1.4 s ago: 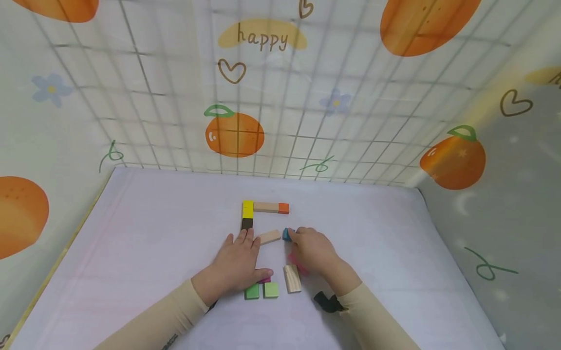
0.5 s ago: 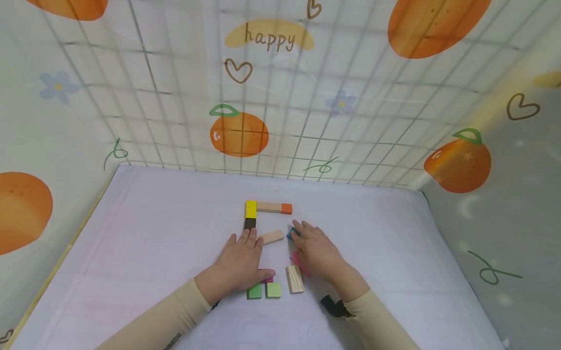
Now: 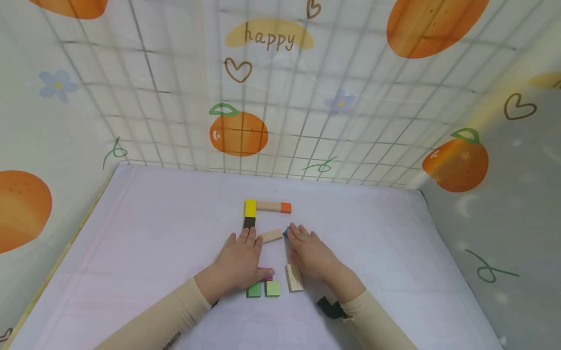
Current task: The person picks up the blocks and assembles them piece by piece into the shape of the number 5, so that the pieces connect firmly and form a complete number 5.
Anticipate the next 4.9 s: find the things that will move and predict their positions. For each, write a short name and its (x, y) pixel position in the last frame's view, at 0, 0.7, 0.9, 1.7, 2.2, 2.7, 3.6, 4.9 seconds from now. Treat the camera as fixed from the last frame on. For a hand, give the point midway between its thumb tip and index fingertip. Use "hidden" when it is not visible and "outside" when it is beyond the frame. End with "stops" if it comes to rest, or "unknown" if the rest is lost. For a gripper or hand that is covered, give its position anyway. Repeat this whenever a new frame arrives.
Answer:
wide grained natural wood block: (294, 278) (294, 278) (294, 278) (294, 278) (294, 278) (294, 278) (294, 278) (285, 295)
right hand: (305, 238) (308, 241) (316, 253) (319, 267) (315, 264) (313, 263) (311, 262) (302, 296)

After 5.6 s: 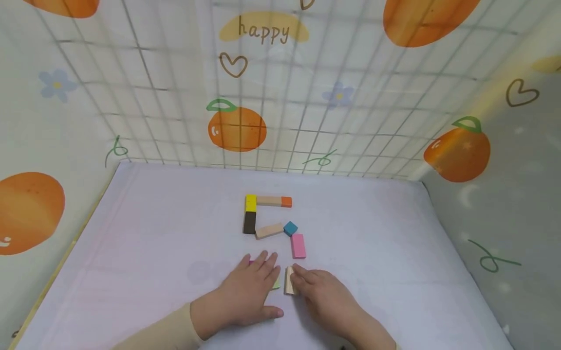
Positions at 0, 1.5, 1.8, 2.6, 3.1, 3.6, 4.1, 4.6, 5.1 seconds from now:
wide grained natural wood block: (291, 281) (302, 271) stops
magenta rectangular block: (262, 267) (262, 267) (262, 267) (262, 267) (261, 264) (273, 272) (279, 284) (285, 285) (286, 286)
light green square block: (274, 283) hidden hidden (250, 281) (229, 268) (229, 273) stops
green square block: (255, 284) (255, 284) (255, 284) (235, 284) (211, 275) stops
right hand: (313, 282) (325, 276) (325, 275) (325, 274) (316, 274) (324, 275) stops

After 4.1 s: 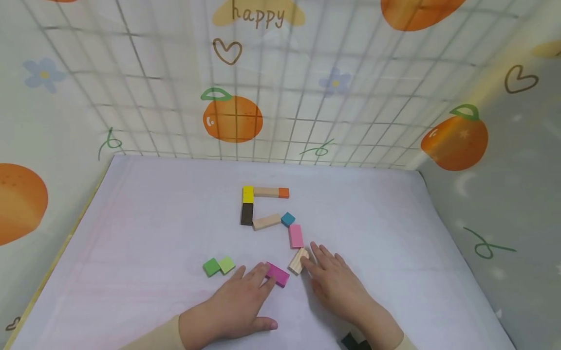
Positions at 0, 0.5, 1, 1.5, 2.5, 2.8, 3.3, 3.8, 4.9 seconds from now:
light green square block: (226, 264) (226, 264) (226, 264) (226, 264) (228, 264) (229, 263) (245, 264) (251, 266) hidden

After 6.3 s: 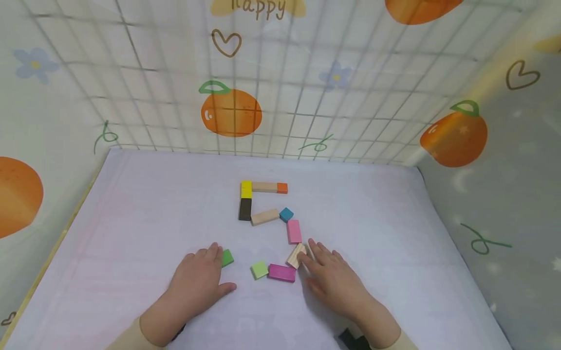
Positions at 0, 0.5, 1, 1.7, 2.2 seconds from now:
green square block: (225, 258) (237, 255) (248, 253) stops
left hand: (248, 265) (260, 268) (268, 273) (274, 272) (274, 271)

